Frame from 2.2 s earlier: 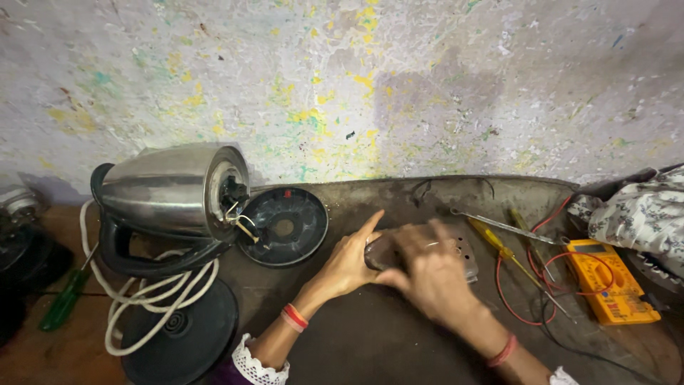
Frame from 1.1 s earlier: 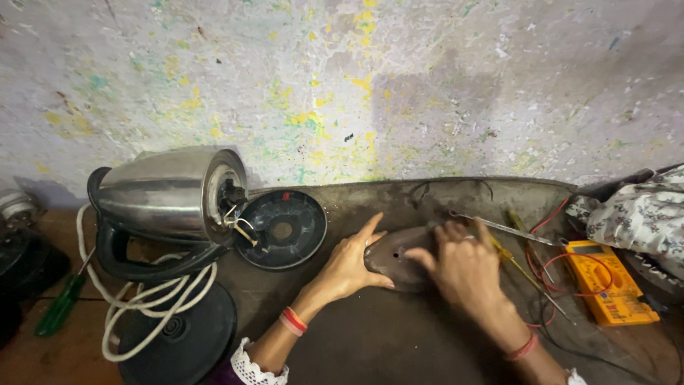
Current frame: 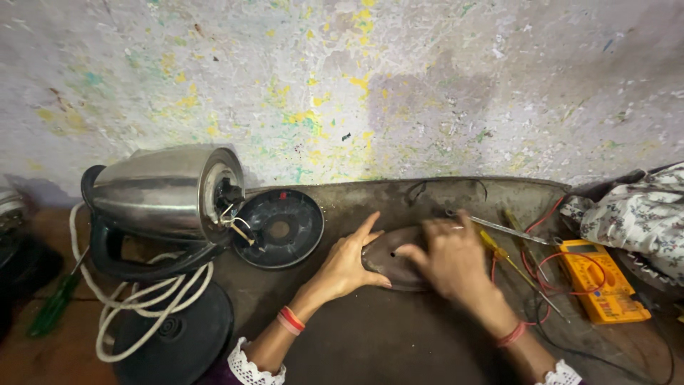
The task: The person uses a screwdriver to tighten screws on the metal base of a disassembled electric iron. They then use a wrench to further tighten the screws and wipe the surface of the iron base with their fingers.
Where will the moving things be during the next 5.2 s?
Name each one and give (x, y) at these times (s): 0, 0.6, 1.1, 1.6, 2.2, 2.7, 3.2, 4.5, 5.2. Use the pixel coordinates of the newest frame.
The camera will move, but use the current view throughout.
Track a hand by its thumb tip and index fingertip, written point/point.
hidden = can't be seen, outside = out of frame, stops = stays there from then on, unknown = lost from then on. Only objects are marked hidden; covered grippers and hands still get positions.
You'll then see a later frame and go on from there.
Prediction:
small dark piece of sandpaper: hidden (376, 257) (373, 254) (375, 252) (394, 242) (409, 234) (408, 236) (374, 253) (397, 251)
right hand: (397, 249)/(428, 217) (366, 309)/(378, 249) (361, 312)/(376, 243) (358, 311)/(373, 248) (388, 278)/(399, 239) (396, 259)/(410, 227) (393, 264)/(405, 230) (373, 309)/(377, 256) (381, 300)/(394, 251)

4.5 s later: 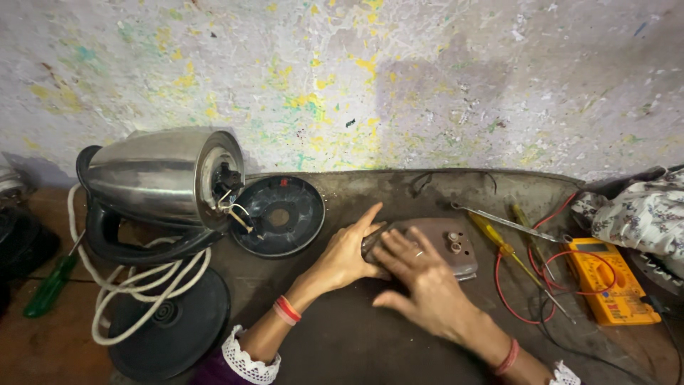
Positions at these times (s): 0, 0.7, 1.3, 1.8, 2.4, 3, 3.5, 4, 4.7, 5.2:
small dark piece of sandpaper: (377, 245) (401, 244) (410, 257) (404, 253) (399, 250) (401, 247) (403, 251) (402, 249) (382, 248) (396, 252)
left hand: (387, 277)/(378, 201) (388, 277)/(379, 199) (388, 276)/(379, 198) (365, 269)/(379, 202) (365, 223)/(353, 184) (280, 167)/(303, 139) (334, 230)/(365, 187) (352, 220)/(328, 163) (354, 217)/(375, 202) (355, 220)/(374, 204)
right hand: (375, 302)/(380, 248) (383, 293)/(397, 243) (402, 331)/(406, 268) (400, 271)/(399, 258) (397, 271)/(396, 264) (399, 265)/(399, 257) (402, 269)/(400, 262) (400, 271)/(396, 258) (380, 272)/(378, 256) (397, 277)/(388, 261)

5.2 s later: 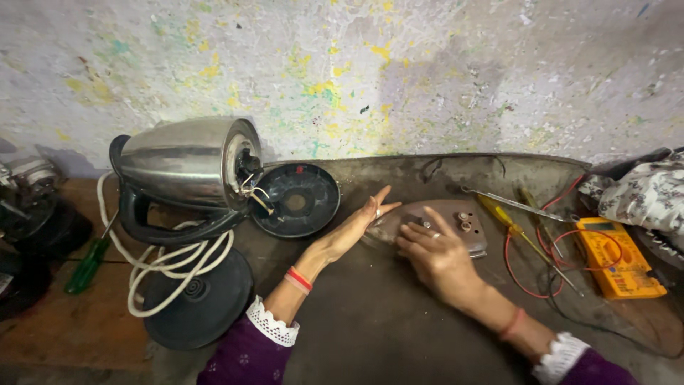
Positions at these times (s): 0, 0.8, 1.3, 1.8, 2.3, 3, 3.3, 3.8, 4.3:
small dark piece of sandpaper: (409, 231) (397, 231) (409, 234) (449, 247) (441, 240) (439, 243) (438, 239) (441, 247) (443, 250)
left hand: (370, 200)/(386, 187) (375, 205)/(392, 190) (377, 211)/(391, 192) (416, 259)/(402, 198) (414, 257)/(398, 198) stops
right hand: (410, 255)/(401, 240) (414, 264)/(397, 244) (408, 264)/(406, 249) (451, 257)/(446, 242) (416, 273)/(445, 203) (414, 280)/(437, 209) (415, 277)/(439, 204) (417, 283)/(439, 215) (420, 290)/(441, 217)

